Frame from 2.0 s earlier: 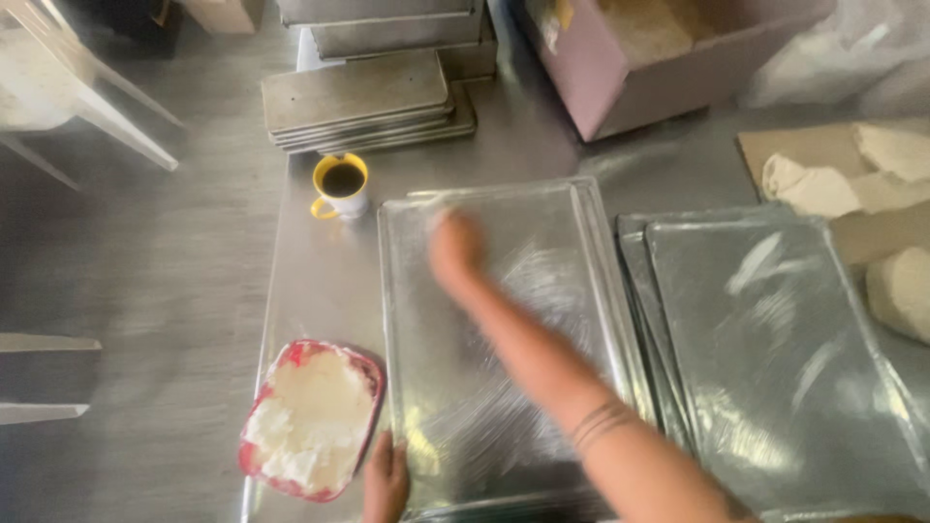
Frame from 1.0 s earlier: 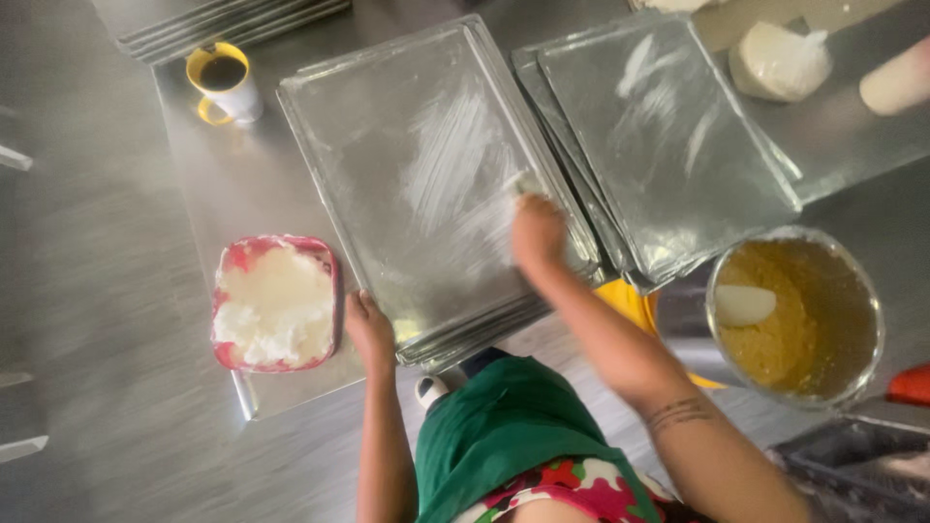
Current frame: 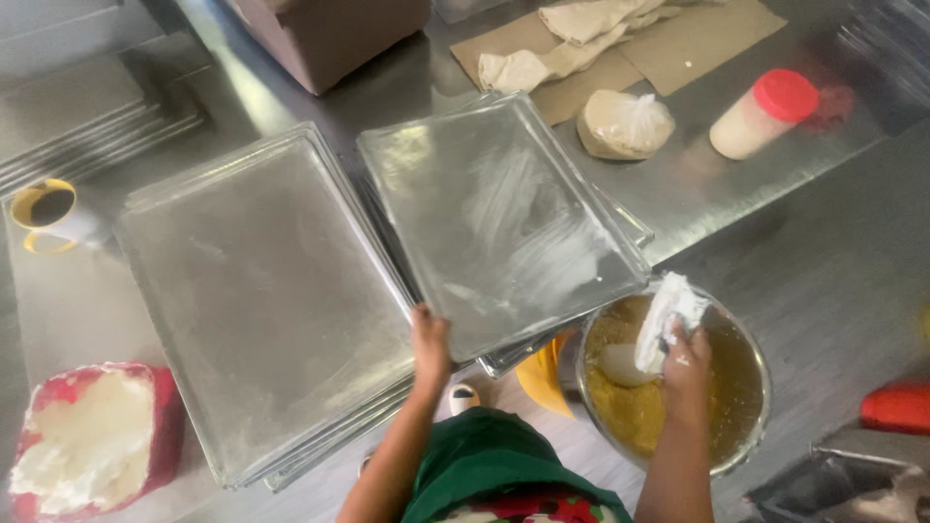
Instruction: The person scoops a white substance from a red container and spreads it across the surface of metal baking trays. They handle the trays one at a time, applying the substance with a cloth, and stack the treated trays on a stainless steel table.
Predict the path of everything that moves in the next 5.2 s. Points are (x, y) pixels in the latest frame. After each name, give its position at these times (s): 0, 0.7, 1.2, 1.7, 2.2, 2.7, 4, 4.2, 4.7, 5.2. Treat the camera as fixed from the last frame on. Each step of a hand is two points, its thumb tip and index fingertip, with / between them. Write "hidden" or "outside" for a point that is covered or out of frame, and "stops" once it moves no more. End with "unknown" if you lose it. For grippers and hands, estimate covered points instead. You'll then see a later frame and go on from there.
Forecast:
white greasing cloth: (667, 317) (245, 260) (108, 284) (116, 381) (67, 477) (136, 280) (247, 261) (191, 446) (167, 437) (96, 323)
red container of white grease: (94, 440) (94, 440) (94, 440) (94, 440) (100, 441) (80, 425) stops
metal baking tray: (497, 221) (479, 194) stops
metal baking tray: (264, 298) (264, 298) (264, 298) (264, 298) (264, 298) (264, 298) (264, 298) (240, 309) (253, 316) (285, 336)
left hand: (444, 314)/(430, 299) (196, 462)/(185, 463) (199, 480)/(200, 478) (150, 497)/(136, 498) (115, 506)/(87, 509) (178, 482)/(173, 463) (190, 457)/(191, 451) (183, 460)/(197, 458) (216, 483)/(221, 464) (247, 487)/(251, 472)
right hand: (676, 323)/(679, 316) (248, 275)/(260, 271) (116, 285)/(129, 267) (110, 386)/(128, 361) (75, 467)/(53, 458) (126, 262)/(129, 268) (267, 265)/(273, 268) (215, 458)/(225, 442) (190, 438)/(205, 426) (128, 333)/(134, 324)

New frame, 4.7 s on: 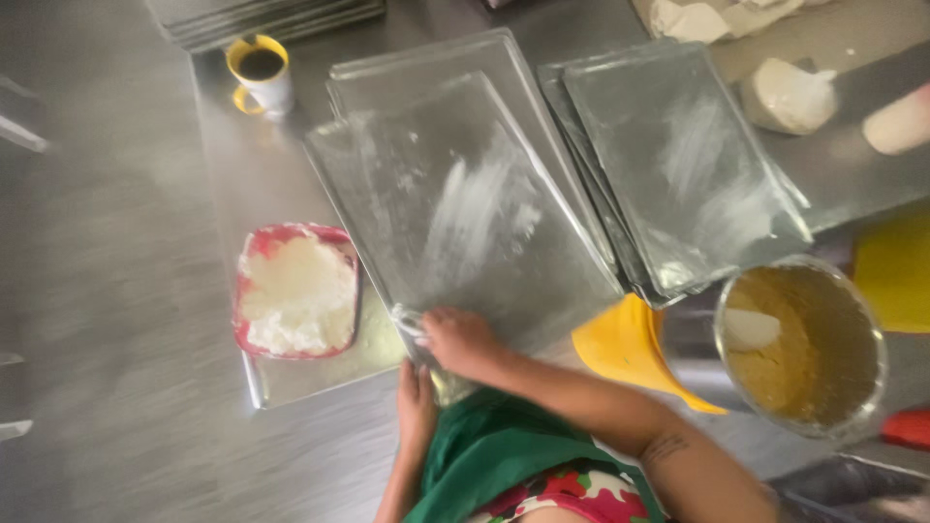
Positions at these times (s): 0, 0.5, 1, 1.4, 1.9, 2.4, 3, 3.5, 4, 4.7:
white greasing cloth: (410, 323) (341, 203) (397, 243) (534, 198) (679, 262) (924, 280) (655, 206) (284, 225) (430, 171) (328, 259)
red container of white grease: (296, 291) (296, 291) (296, 291) (296, 291) (296, 291) (296, 291) (296, 291) (301, 281) (302, 247) (298, 262)
metal baking tray: (458, 232) (473, 253) (482, 239) (469, 250) (497, 235) (695, 160) (690, 142) stops
left hand: (423, 374)/(418, 360) (436, 386)/(433, 373) (436, 372)/(437, 380) (434, 395)/(431, 392) (478, 393)/(462, 349) (655, 257)/(621, 233) (389, 331)/(374, 315) (340, 332)/(283, 339) (199, 277)/(165, 260) (305, 335)/(274, 335)
right hand: (431, 328)/(441, 321) (367, 219)/(369, 212) (419, 242)/(415, 235) (538, 206)/(541, 211) (682, 280)/(697, 277) (917, 284)/(929, 276) (656, 212)/(655, 203) (289, 227)/(305, 213) (432, 174)/(430, 166) (310, 255)/(310, 256)

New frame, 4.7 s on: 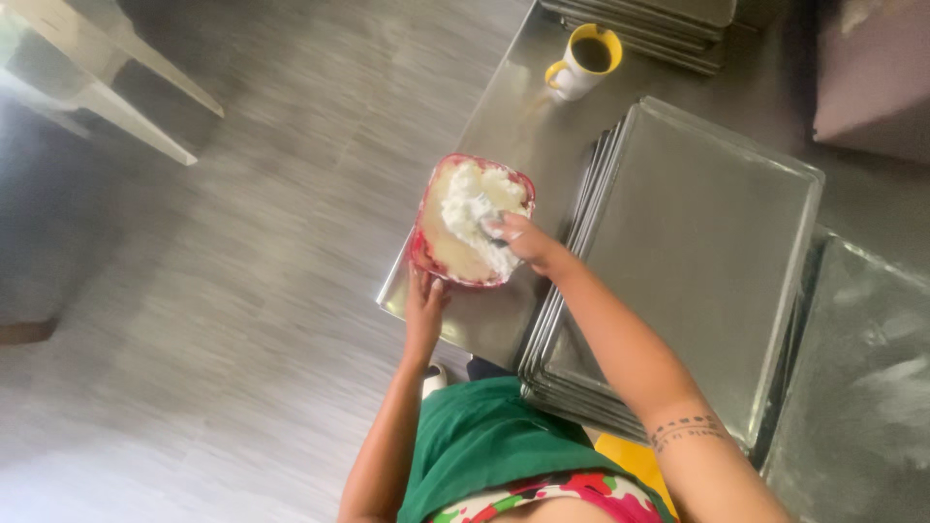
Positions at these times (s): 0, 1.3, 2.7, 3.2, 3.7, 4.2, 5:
white greasing cloth: (496, 237) (651, 94) (780, 363) (719, 205) (627, 175) (600, 350) outside
metal baking tray: (680, 269) (680, 269) (622, 312) (617, 309) (631, 306) (633, 322) (857, 463)
left hand: (436, 281)/(412, 259) (522, 358)/(515, 356) (517, 323)/(518, 305) (522, 308)/(515, 304) (539, 309)/(533, 307) (547, 319)/(546, 306) (814, 468)/(816, 442)
right hand: (487, 225)/(484, 223) (653, 109)/(668, 105) (774, 371)/(791, 376) (707, 226)/(713, 226) (632, 202)/(637, 195) (605, 361)/(615, 349) outside

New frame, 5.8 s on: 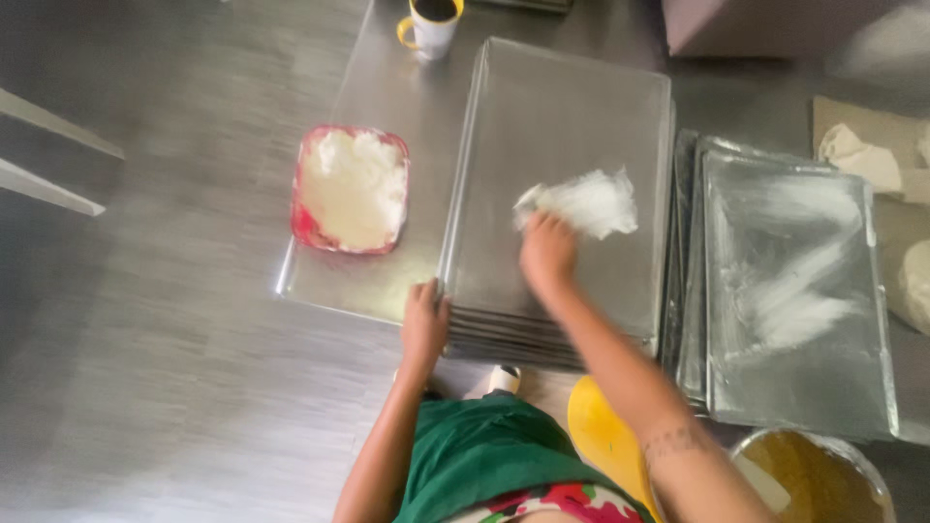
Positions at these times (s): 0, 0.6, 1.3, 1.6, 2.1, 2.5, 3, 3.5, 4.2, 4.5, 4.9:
white greasing cloth: (532, 205) (508, 46) (668, 235) (697, 239) (631, 284) (649, 337) (564, 213) (470, 211) (590, 203) (526, 305) (929, 501)
metal baking tray: (559, 189) (559, 189) (567, 199) (579, 201) (545, 264) (535, 258) (541, 259) (544, 282) (534, 242) (546, 266) (639, 281)
left hand: (446, 294)/(434, 277) (457, 310)/(442, 305) (469, 299)/(462, 268) (491, 301)/(475, 290) (449, 367)/(452, 361) (451, 365)/(455, 357) (446, 355)/(442, 346) (450, 365)/(446, 354) (450, 339)/(447, 343) (457, 359)/(456, 348) (577, 415)/(582, 348)
right hand: (538, 230)/(548, 220) (515, 59)/(529, 49) (667, 236)/(686, 242) (689, 236)/(704, 239) (631, 304)/(635, 302) (648, 353)/(657, 353) (572, 232)/(578, 229) (495, 231)/(491, 219) (597, 226)/(603, 229) (540, 334)/(551, 328) outside

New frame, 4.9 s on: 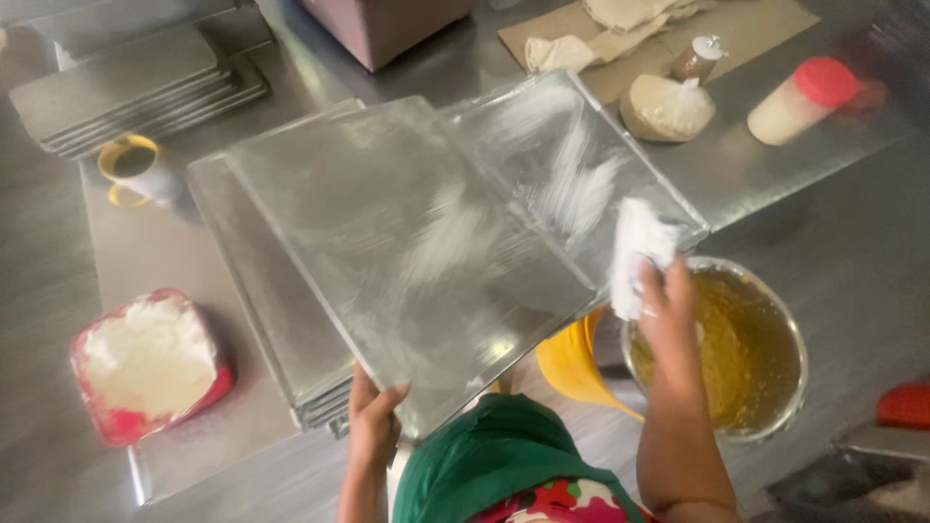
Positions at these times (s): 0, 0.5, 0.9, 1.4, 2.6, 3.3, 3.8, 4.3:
white greasing cloth: (639, 253) (681, 247) (436, 174) (281, 338) (185, 327) (315, 281) (292, 216) (276, 123)
red container of white grease: (150, 366) (150, 366) (150, 366) (150, 366) (169, 348) (133, 344) stops
metal baking tray: (407, 254) (562, 189) (533, 166) stops
metal baking tray: (254, 269) (254, 269) (254, 269) (254, 269) (254, 269) (254, 269) (259, 201) (297, 212)
left hand: (400, 391)/(380, 338) (530, 292)/(517, 273) (300, 380)/(272, 385) (298, 381)/(291, 390) (194, 416)/(205, 406) (286, 335)/(276, 329) (273, 337)/(251, 317) (280, 340)/(265, 330)
right hand: (644, 262)/(646, 242) (686, 255)/(684, 251) (454, 189)/(464, 181) (304, 342)/(306, 329) (198, 326)/(203, 316) (324, 307)/(328, 299) (305, 238)/(309, 232) (276, 131)/(286, 129)

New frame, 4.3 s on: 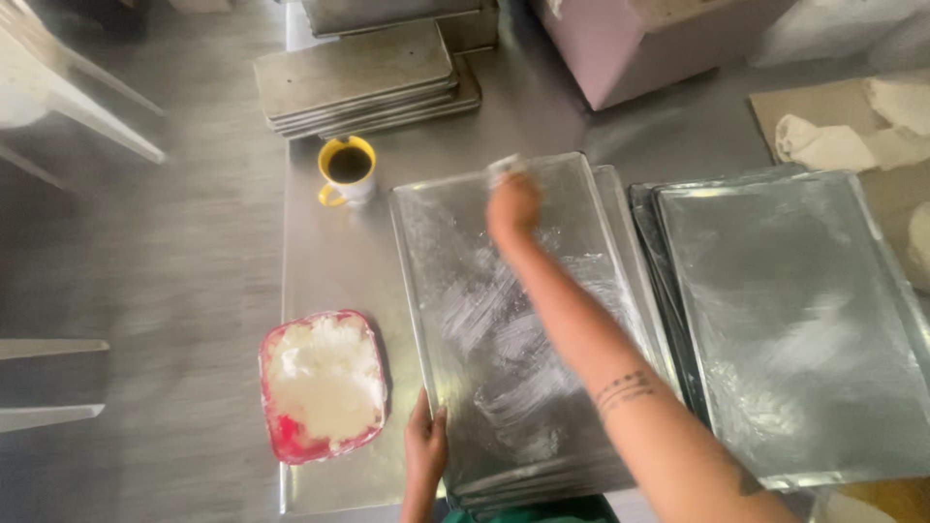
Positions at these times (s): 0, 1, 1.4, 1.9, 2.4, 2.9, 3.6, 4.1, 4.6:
white greasing cloth: (506, 170) (661, 327) (570, 480) outside (858, 470) (514, 305) (434, 172) (666, 315) (682, 338)
metal baking tray: (523, 317) (522, 287) (498, 339) (722, 340) (816, 321) stops
left hand: (441, 412)/(426, 389) (441, 388)/(428, 368) (436, 453)/(428, 419) (682, 458)/(682, 431) (638, 444)/(621, 406) (435, 465)/(428, 472) (457, 473)/(441, 488) (476, 488)/(454, 446) (455, 434)/(446, 433)
right hand: (504, 180)/(512, 178) (622, 355)/(623, 356) (575, 494)/(586, 487) outside (856, 479)/(849, 460) (518, 326)/(526, 321) (445, 178)/(454, 171) (668, 335)/(678, 327) (673, 363)/(689, 361)

